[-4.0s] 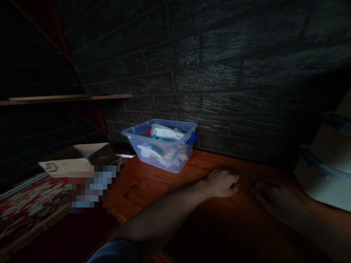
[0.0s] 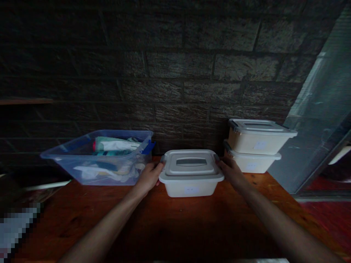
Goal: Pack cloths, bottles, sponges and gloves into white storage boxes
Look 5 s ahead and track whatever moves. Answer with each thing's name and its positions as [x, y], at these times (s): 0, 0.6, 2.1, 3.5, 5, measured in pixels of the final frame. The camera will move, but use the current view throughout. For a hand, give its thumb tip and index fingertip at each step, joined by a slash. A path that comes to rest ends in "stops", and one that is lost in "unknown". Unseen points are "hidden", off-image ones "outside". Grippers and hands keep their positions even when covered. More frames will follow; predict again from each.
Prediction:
white storage box: [191, 185] [191, 186] [193, 174] [194, 182] [193, 171]
grey box lid with handle: [191, 164] [191, 166] [194, 153] [194, 161] [198, 141]
left hand: [165, 164]/[163, 174] [165, 164]/[164, 173] [166, 152]/[170, 150] [167, 160]/[168, 151] [164, 133]/[167, 125]
right hand: [217, 161]/[214, 162] [220, 162]/[218, 166] [222, 151]/[216, 149] [221, 159]/[218, 152] [234, 138]/[228, 134]

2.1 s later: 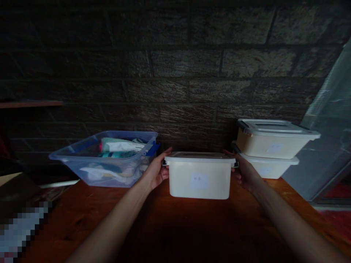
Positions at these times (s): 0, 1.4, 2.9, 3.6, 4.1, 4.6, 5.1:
white storage box: [200, 178] [200, 187] [199, 176] stops
grey box lid with handle: [200, 156] [201, 165] [205, 143] [342, 187] [299, 215] [285, 213] [282, 214]
left hand: [171, 155]/[175, 153] [172, 164]/[172, 154] [168, 135]/[171, 126] [259, 175]/[267, 171] [249, 208]/[267, 211] [246, 209]/[256, 212] [240, 210]/[250, 212]
right hand: [231, 155]/[224, 152] [230, 163]/[226, 155] [245, 140]/[238, 137] outside outside/[340, 221] [350, 233]/[319, 211] [350, 237]/[318, 213]

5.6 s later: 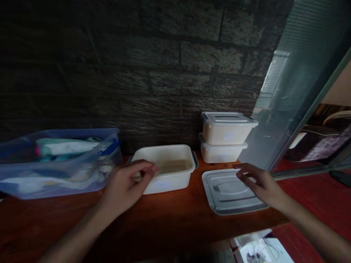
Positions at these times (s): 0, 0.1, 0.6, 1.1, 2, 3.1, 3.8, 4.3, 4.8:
white storage box: [164, 168] [164, 168] [161, 177] [150, 188] stops
green cleaning cloth: [60, 145] [60, 145] [60, 145] [60, 145] [62, 145] [114, 140] [161, 145] [145, 132] [161, 147]
left hand: [154, 169]/[157, 169] [138, 156]/[142, 156] [135, 166]/[140, 156] [106, 162]/[117, 150] [44, 129]/[43, 130] unknown
right hand: [240, 175]/[234, 169] [218, 161]/[213, 155] [186, 159]/[191, 150] unknown

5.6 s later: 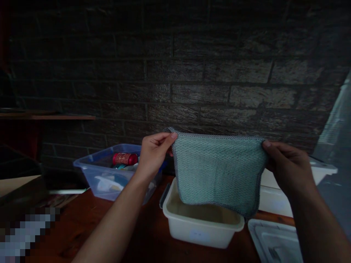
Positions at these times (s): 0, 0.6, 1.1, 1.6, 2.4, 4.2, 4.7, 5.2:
green cleaning cloth: [218, 172] [216, 174] [215, 173] [216, 169] [221, 174] hidden [205, 191] [201, 186]
right hand: [264, 145]/[264, 147] [262, 143]/[259, 151] [260, 142]/[258, 150] [265, 141]/[260, 148] [262, 142]/[259, 148] [223, 190]/[213, 183] [212, 180]/[207, 186] [223, 185]/[222, 189]

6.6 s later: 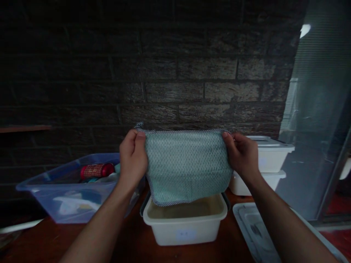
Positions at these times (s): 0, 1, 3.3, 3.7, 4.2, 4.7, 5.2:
green cleaning cloth: [186, 165] [190, 162] [196, 169] [194, 158] [191, 157] [193, 156] [198, 156]
left hand: [143, 135]/[144, 144] [151, 137]/[149, 150] [162, 145]/[160, 144] [167, 150]/[162, 135] [160, 144]/[159, 142] [159, 140]/[159, 146] [166, 144]/[167, 147]
right hand: [223, 135]/[230, 149] [224, 135]/[226, 148] [218, 141]/[219, 145] [222, 143]/[224, 129] [222, 146]/[220, 139] [225, 137]/[224, 143] [224, 138]/[225, 141]

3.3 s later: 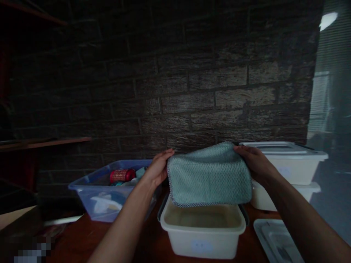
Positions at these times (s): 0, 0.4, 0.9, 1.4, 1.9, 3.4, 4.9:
green cleaning cloth: [210, 177] [207, 165] [204, 164] [206, 163] [212, 163] [213, 191] [203, 198]
left hand: [177, 152]/[175, 152] [181, 158]/[176, 143] [175, 152]/[174, 149] [174, 148]/[175, 153] [180, 152]/[181, 155] [198, 164]/[199, 163] [202, 170]/[202, 173]
right hand: [232, 148]/[233, 153] [236, 150]/[237, 136] [236, 153]/[233, 146] [238, 144]/[239, 150] [237, 145]/[240, 148] [227, 160]/[229, 168] [207, 174]/[203, 171]

